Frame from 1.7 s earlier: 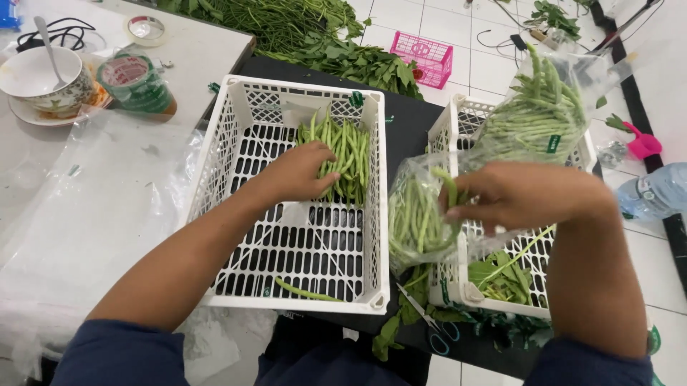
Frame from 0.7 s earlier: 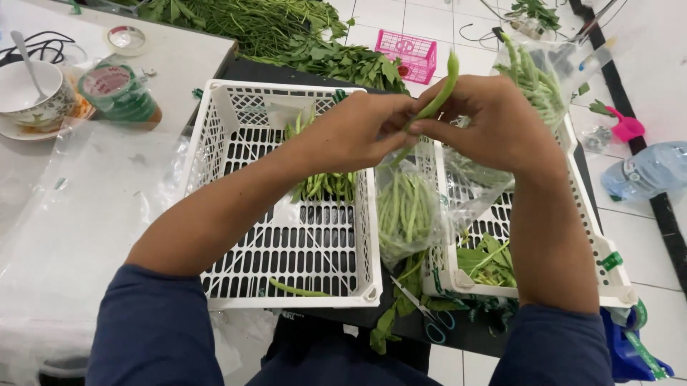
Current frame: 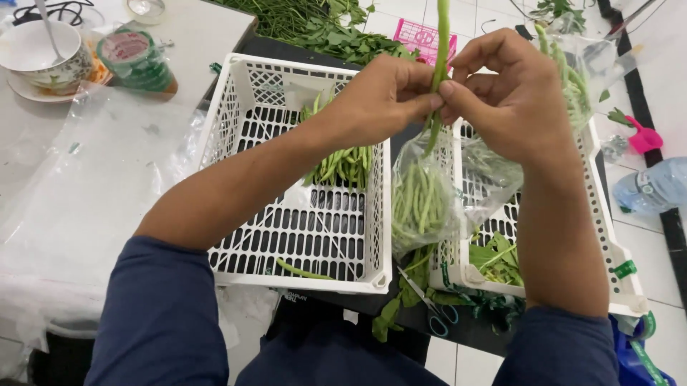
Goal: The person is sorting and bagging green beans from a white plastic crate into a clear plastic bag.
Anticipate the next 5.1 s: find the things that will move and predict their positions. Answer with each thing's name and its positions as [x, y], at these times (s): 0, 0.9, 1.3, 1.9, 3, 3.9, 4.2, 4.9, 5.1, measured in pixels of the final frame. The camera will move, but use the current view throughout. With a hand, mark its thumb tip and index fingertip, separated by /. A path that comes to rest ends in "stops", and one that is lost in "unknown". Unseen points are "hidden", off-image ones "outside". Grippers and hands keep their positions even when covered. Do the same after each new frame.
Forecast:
small bunch of green beans: [439, 75] [336, 79] [322, 83] [336, 118] hidden hidden hidden hidden hidden
small bunch of green beans: hidden hidden hidden hidden [517, 81] [413, 120] [411, 119] [360, 90] [351, 93]
left hand: [445, 105]/[457, 101] [337, 99]/[334, 111] [319, 101]/[320, 114] [334, 125]/[338, 103] [362, 112]/[368, 102] [383, 141]/[389, 131] [382, 146]/[389, 135] [353, 113]/[355, 103] [346, 113]/[344, 104]
right hand: [444, 87]/[458, 68] [420, 214]/[420, 218] [421, 217]/[404, 213] [416, 188]/[422, 186] [518, 83]/[526, 75] [408, 128]/[420, 97] [408, 129]/[420, 101] [427, 150]/[441, 165] [432, 162]/[451, 174]

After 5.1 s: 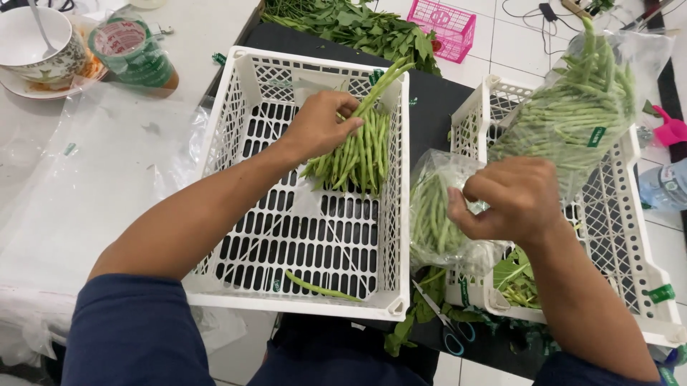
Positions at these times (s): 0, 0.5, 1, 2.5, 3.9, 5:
small bunch of green beans: [369, 99] [349, 113] hidden hidden hidden hidden
left hand: [362, 121]/[360, 110] [345, 134]/[339, 133] [337, 140]/[328, 152] [378, 159]/[366, 140] [376, 166]/[371, 135] [350, 123]/[319, 119]
right hand: [461, 187]/[482, 200] [417, 220]/[425, 214] [420, 231]/[424, 218] [427, 243]/[423, 226] [424, 259]/[414, 237] [433, 255]/[419, 233]

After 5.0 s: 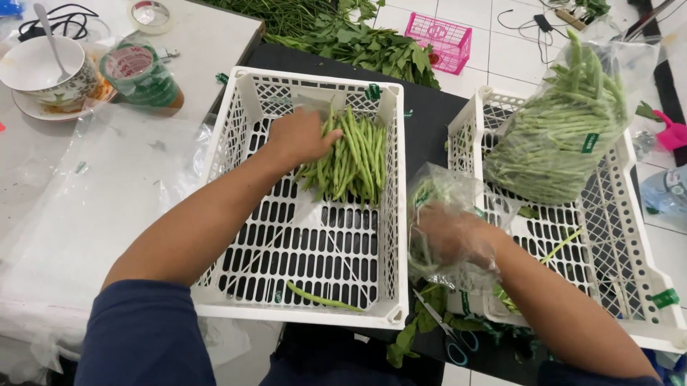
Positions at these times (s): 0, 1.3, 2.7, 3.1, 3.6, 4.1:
small bunch of green beans: hidden hidden hidden hidden [484, 223] [618, 111]
left hand: [345, 135]/[317, 131] [333, 142]/[307, 159] [335, 142]/[309, 159] [334, 142]/[308, 159] [339, 129]/[317, 141] [360, 98]/[347, 115]
right hand: [429, 261]/[416, 239] [420, 231]/[420, 230] [438, 236]/[430, 222] [445, 229]/[424, 214] [495, 223]/[466, 234] [642, 84]/[596, 123]

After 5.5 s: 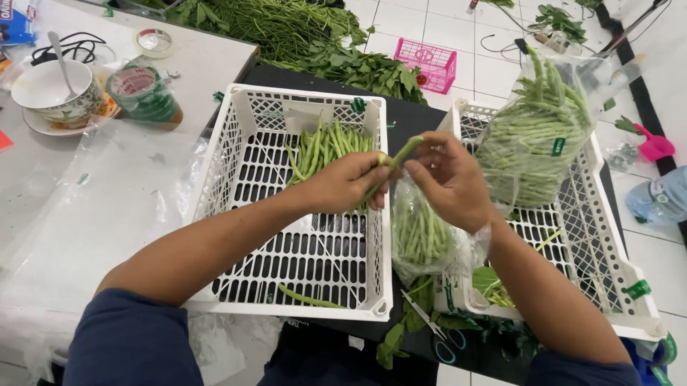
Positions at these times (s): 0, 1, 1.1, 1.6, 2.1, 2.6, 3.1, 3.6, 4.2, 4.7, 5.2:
small bunch of green beans: [391, 165] [319, 117] [317, 119] [319, 128] hidden hidden hidden hidden hidden hidden hidden
small bunch of green beans: hidden hidden hidden hidden hidden hidden hidden hidden [559, 149] [410, 170] [368, 132]
small clear plastic bag of green beans: [427, 232] [432, 233] [430, 233] [433, 233] [435, 235] [435, 232] [427, 224] [427, 220] [417, 215] stops
left hand: [381, 169]/[390, 184] [318, 136]/[320, 123] [315, 133]/[315, 115] [319, 143]/[318, 126] [330, 145]/[326, 135] [334, 151]/[335, 136] [333, 155]/[332, 138] [332, 154]/[329, 134] [355, 138]/[362, 129] [388, 177]/[397, 151] [359, 150]/[369, 144]
right hand: [409, 166]/[416, 143] [403, 251]/[412, 241] [405, 247]/[412, 238] [434, 251]/[438, 240] [416, 227]/[420, 217] [411, 221]/[415, 212] [414, 220]/[416, 210] [438, 216]/[428, 209] [564, 151]/[550, 146] [398, 180]/[400, 164] [472, 176]/[492, 187]

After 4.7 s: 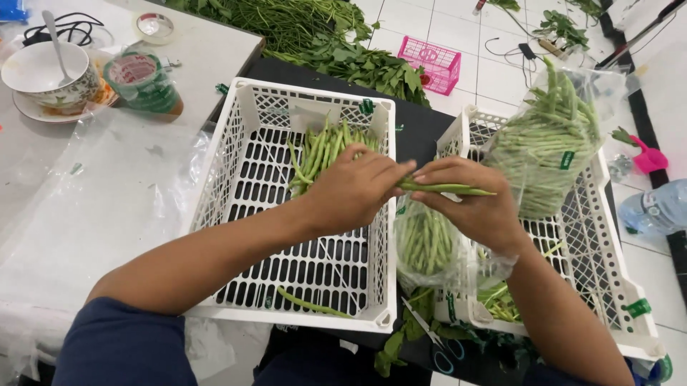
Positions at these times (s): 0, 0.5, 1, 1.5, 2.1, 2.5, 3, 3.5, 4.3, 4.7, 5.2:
small bunch of green beans: [427, 188] [383, 143] [348, 117] [336, 140] hidden hidden hidden hidden hidden hidden hidden
small bunch of green beans: hidden hidden hidden hidden hidden hidden hidden hidden hidden [447, 231] [539, 136]
left hand: [403, 193]/[414, 167] [372, 162]/[383, 156] [348, 139]/[351, 138] [333, 153]/[323, 165] [339, 160]/[328, 165] [351, 168]/[345, 149] [370, 186]/[362, 150] [354, 190]/[365, 153] [352, 200]/[364, 150] [361, 187]/[365, 141] [378, 171]/[388, 138]
right hand: [415, 198]/[418, 182] [493, 198]/[511, 209] [414, 243]/[417, 236] [398, 259]/[406, 243] [397, 262]/[400, 248] [398, 259]/[398, 247] [407, 258]/[403, 248] [417, 260]/[409, 252] [424, 251]/[409, 247] [438, 245]/[421, 243] [548, 137]/[542, 139]

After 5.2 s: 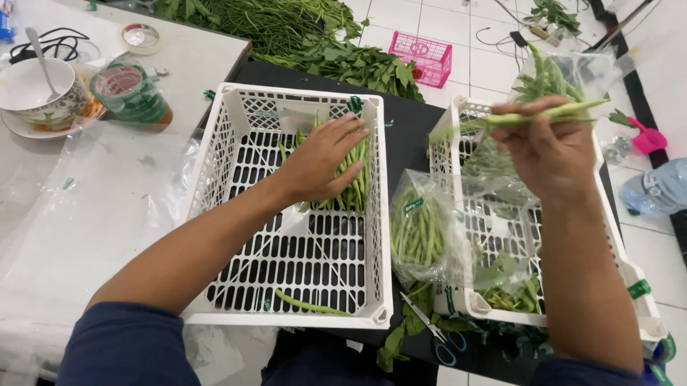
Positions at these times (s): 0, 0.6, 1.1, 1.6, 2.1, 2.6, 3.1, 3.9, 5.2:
small bunch of green beans: [521, 118] [404, 176] [393, 176] [392, 179] [387, 175] [386, 182] [388, 183] [319, 139] hidden
left hand: [363, 163]/[373, 129] [381, 190]/[389, 181] [376, 191]/[377, 195] [383, 193]/[387, 197] [379, 187]/[386, 196] [375, 194]/[380, 203] [381, 198]/[379, 209] [327, 148]/[311, 164] [355, 167]/[343, 137]
right hand: [529, 118]/[523, 121] [396, 186]/[392, 166] [400, 178]/[401, 160] [395, 174]/[396, 162] [387, 183]/[388, 164] [390, 185]/[389, 176] [386, 188]/[384, 181] [429, 266]/[438, 265] [403, 231]/[406, 225]

